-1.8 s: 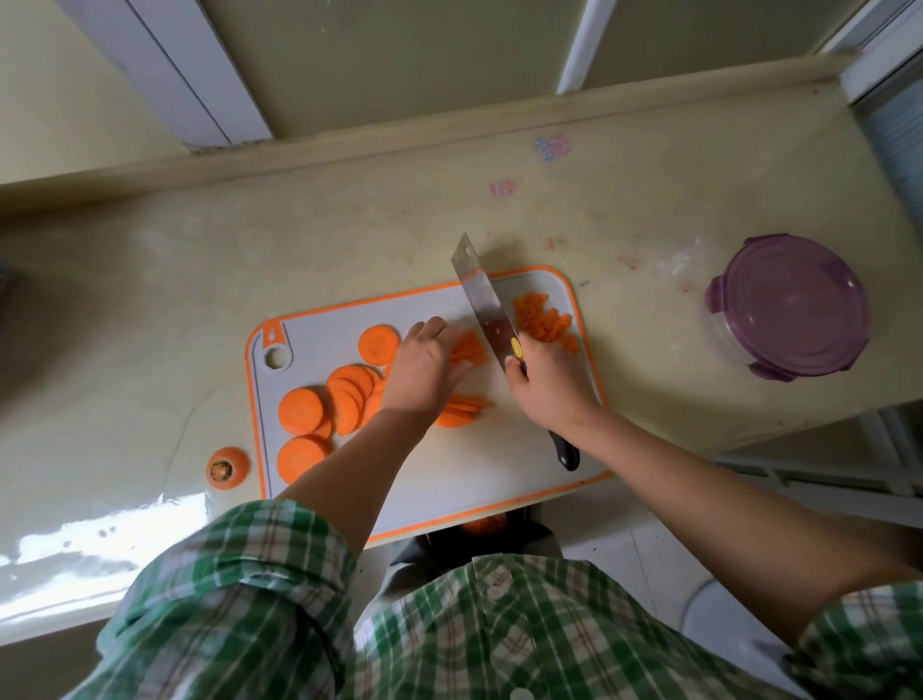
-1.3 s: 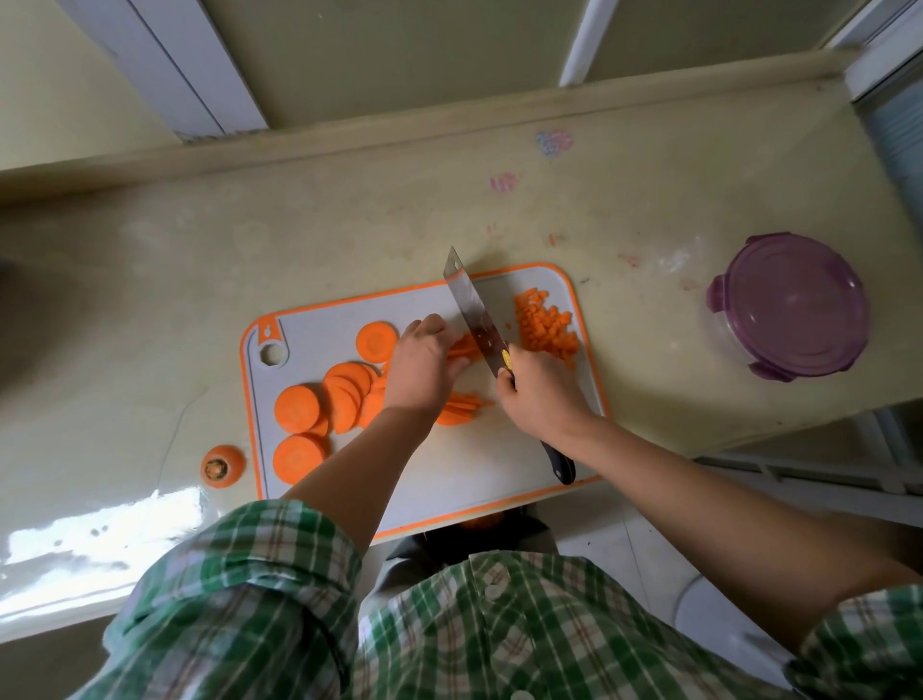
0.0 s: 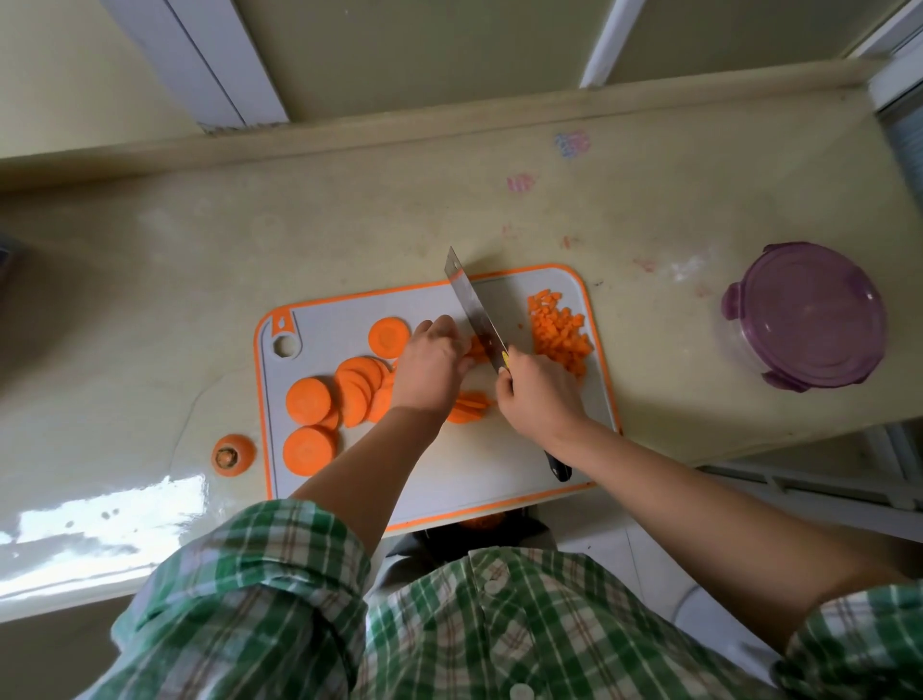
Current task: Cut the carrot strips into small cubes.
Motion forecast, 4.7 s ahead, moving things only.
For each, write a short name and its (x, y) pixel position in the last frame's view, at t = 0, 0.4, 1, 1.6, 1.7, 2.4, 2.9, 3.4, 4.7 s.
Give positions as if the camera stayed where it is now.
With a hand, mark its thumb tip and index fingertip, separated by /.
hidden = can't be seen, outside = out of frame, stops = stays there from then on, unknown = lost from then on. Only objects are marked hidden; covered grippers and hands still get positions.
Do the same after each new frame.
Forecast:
left hand: (463, 378)/(458, 371) (464, 365)/(454, 347) (463, 371)/(460, 365) (471, 358)/(467, 355) (470, 362)/(463, 352) (467, 357)/(464, 355) (465, 357)/(457, 348) (467, 356)/(458, 360) (438, 369)/(434, 363)
right hand: (507, 366)/(509, 374) (508, 357)/(517, 365) (502, 369)/(507, 377) (516, 355)/(524, 364) (518, 352)/(526, 361) (503, 365)/(511, 376) (507, 364)/(514, 372) (498, 368)/(504, 379) (495, 357)/(504, 366)

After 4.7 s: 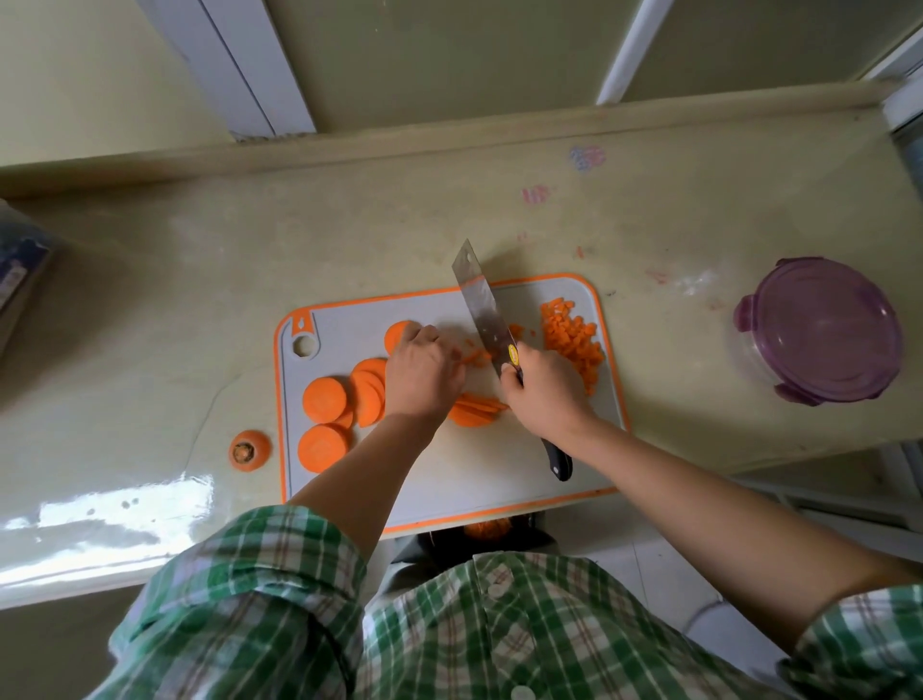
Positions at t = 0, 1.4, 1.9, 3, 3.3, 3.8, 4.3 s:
cleaver with black handle: (502, 346) (487, 346) (496, 343) (516, 342) (560, 345) (565, 360) (558, 363)
bunch of carrot strips: (476, 410) (476, 410) (476, 410) (476, 410) (476, 410) (495, 404) (482, 409)
left hand: (451, 372)/(448, 366) (457, 374)/(454, 374) (475, 352)/(460, 349) (437, 363)/(434, 357) (455, 374)/(461, 364) (479, 388)/(499, 378) (476, 423)/(475, 387)
right hand: (508, 361)/(516, 371) (497, 360)/(504, 369) (507, 359)/(514, 362) (517, 354)/(526, 362) (556, 356)/(568, 367) (571, 376)/(578, 388) (554, 378)/(572, 394)

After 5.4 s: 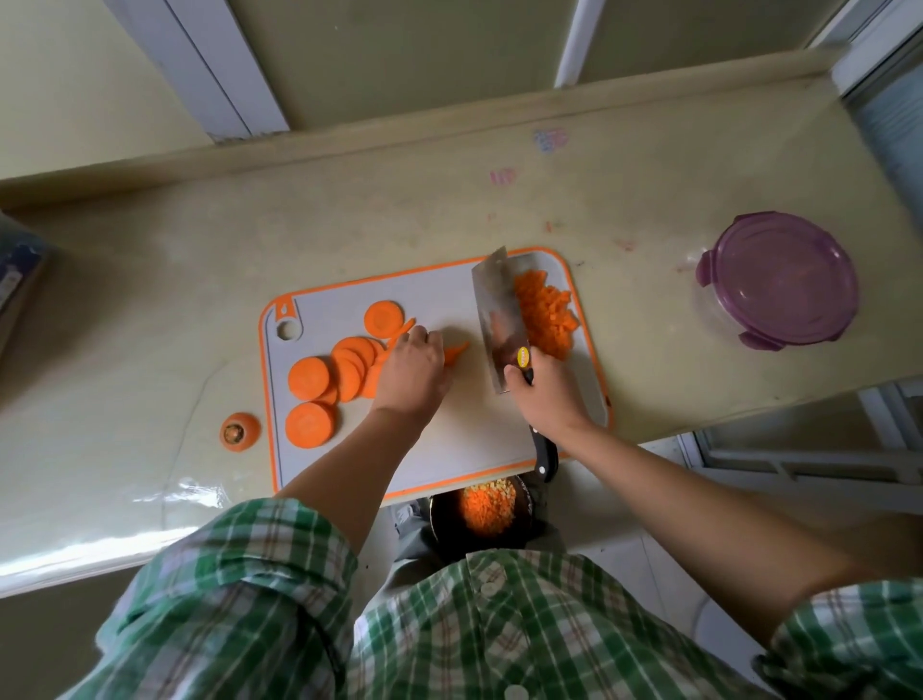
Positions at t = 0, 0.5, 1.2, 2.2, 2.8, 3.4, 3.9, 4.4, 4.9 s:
cleaver with black handle: (512, 354) (509, 337) (511, 328) (520, 297) (501, 336) (498, 336) (496, 327) (494, 339) (498, 330)
bunch of carrot strips: (448, 357) (458, 352) (469, 358) stops
left hand: (440, 361)/(432, 345) (443, 383)/(434, 358) (454, 379)/(460, 356) (463, 368)/(446, 363) (468, 360)/(463, 348) (461, 372)/(452, 351) (463, 373)/(454, 354) (462, 366)/(458, 359) (466, 363)/(464, 357)
right hand: (508, 367)/(521, 380) (511, 353)/(532, 363) (517, 342)/(538, 352) (513, 307)/(525, 319) (513, 348)/(516, 351) (508, 344)/(511, 343) (502, 338)/(509, 344) (506, 352)/(510, 359) (506, 340)/(514, 341)

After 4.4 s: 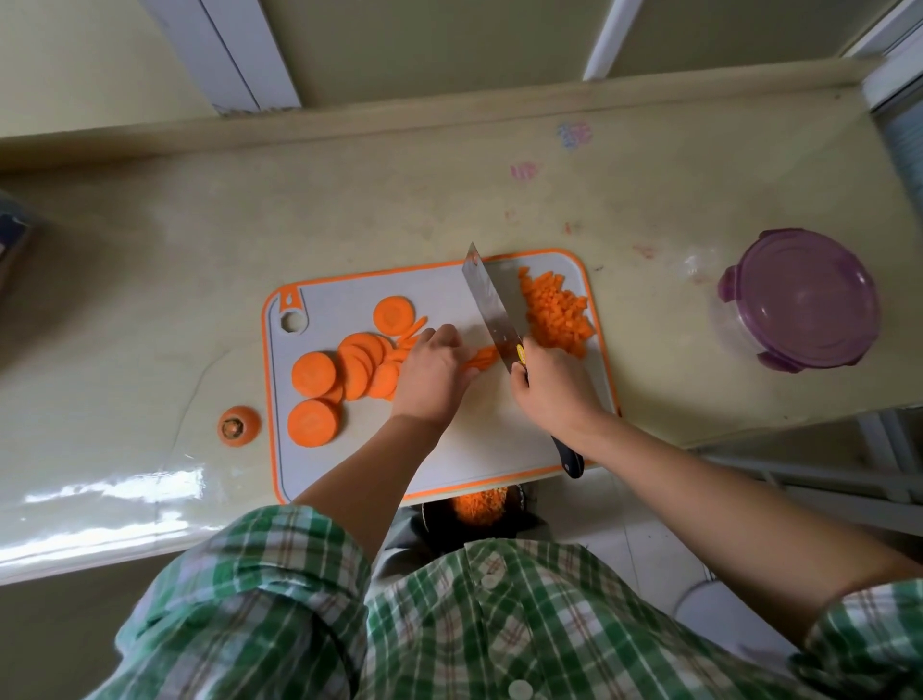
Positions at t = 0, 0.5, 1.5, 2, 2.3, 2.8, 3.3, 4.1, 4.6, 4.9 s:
cleaver with black handle: (509, 345) (514, 335) (507, 345) (504, 338) (504, 345) (496, 343) (501, 352) (500, 341) (488, 352) (488, 342)
right hand: (521, 359)/(525, 367) (522, 346)/(529, 347) (515, 354)/(522, 360) (511, 348)/(517, 357) (511, 356)/(520, 365) (505, 359)/(512, 369) (511, 362)/(514, 361) (509, 352)/(517, 363) (499, 369)/(504, 377) (496, 352)/(501, 359)

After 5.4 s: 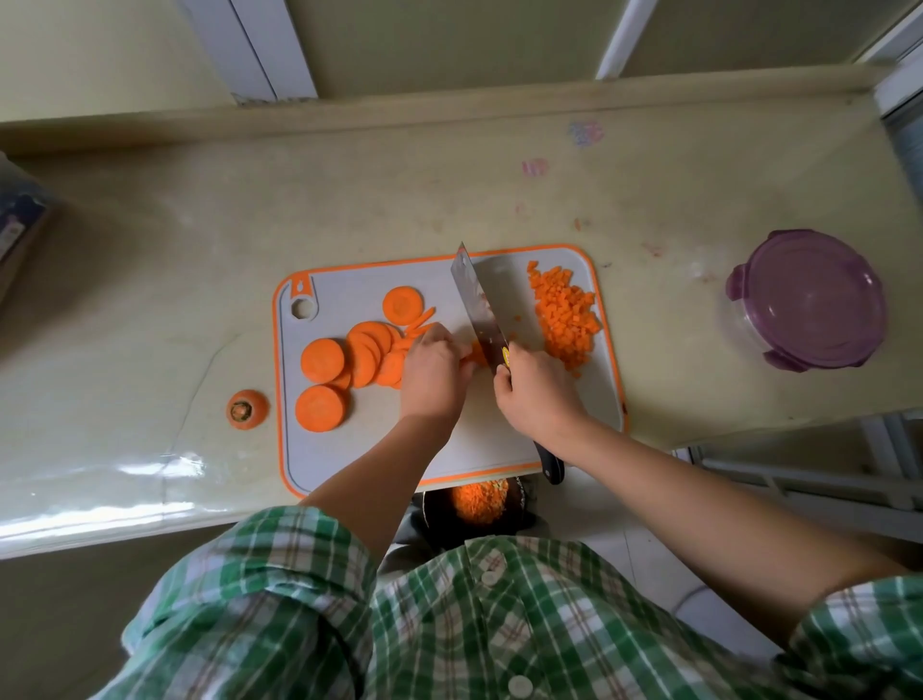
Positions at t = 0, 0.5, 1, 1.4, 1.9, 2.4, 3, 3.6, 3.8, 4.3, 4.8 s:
cleaver with black handle: (495, 345) (500, 338) (493, 353) (487, 345) (490, 354) (483, 354) (488, 355) (482, 349) (492, 350) (477, 360) (504, 346)
bunch of carrot strips: (475, 355) (474, 354) (470, 359) (468, 357) (464, 357) (465, 357) (461, 358) stops
left hand: (467, 367)/(465, 366) (471, 363)/(468, 358) (460, 366)/(463, 363) (464, 364)/(462, 361) (461, 361)/(460, 355) (459, 363)/(455, 365) (459, 361)/(459, 352) (458, 361)/(457, 358) (454, 367)/(459, 361) stops
right hand: (504, 361)/(508, 368) (505, 349)/(513, 358) (502, 365)/(507, 373) (498, 362)/(502, 366) (498, 365)/(504, 373) (493, 369)/(500, 377) (495, 365)/(503, 374) (491, 366)/(497, 372) (496, 362)/(504, 372) (483, 371)/(491, 380) (507, 356)/(516, 367)

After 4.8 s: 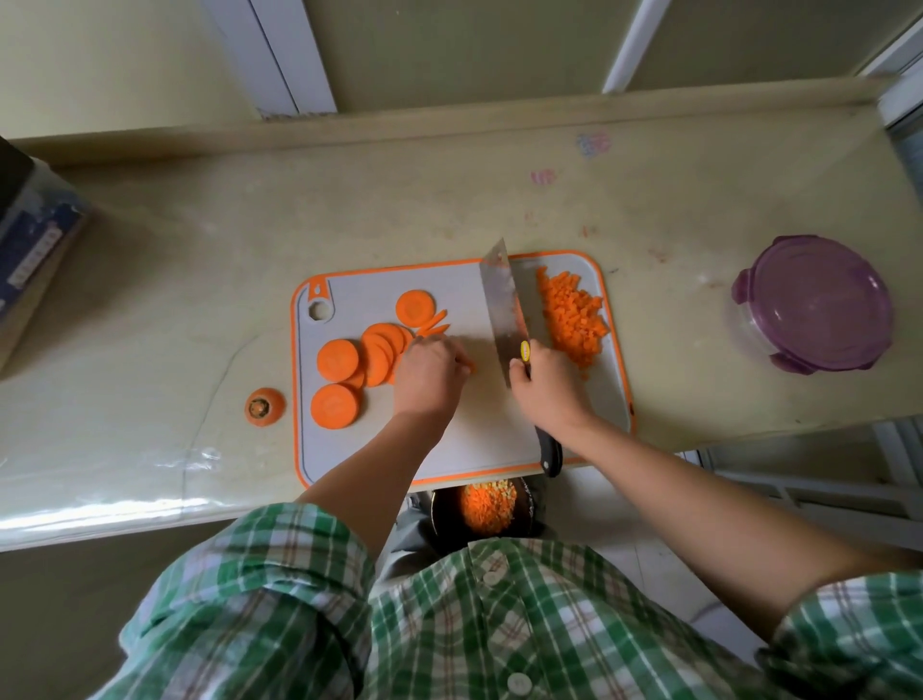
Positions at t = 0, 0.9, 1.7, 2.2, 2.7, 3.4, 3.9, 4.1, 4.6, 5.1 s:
cleaver with black handle: (513, 346) (562, 347) (520, 345) (517, 352) (499, 350) (494, 347) (490, 324) (491, 327) (492, 327) (509, 326)
round carrot slice: (339, 361) (339, 361) (339, 361) (339, 361) (339, 361) (339, 361) (349, 353) (353, 349) (363, 341) (416, 308)
left hand: (458, 365)/(463, 363) (461, 364)/(463, 364) (498, 318)/(513, 343) (492, 318)/(498, 342) (474, 319)/(476, 342) (463, 325)/(480, 341) (363, 356)/(372, 321) (374, 352)/(381, 324) (377, 354)/(367, 322) (417, 325)/(410, 312)
right hand: (516, 357)/(524, 367) (561, 356)/(577, 371) (549, 348)/(524, 309) (545, 329)/(539, 299) (541, 339)/(533, 306) (498, 395)/(503, 329) (487, 342)/(501, 358) (498, 350)/(507, 360) (498, 349)/(506, 357) (515, 346)/(517, 356)

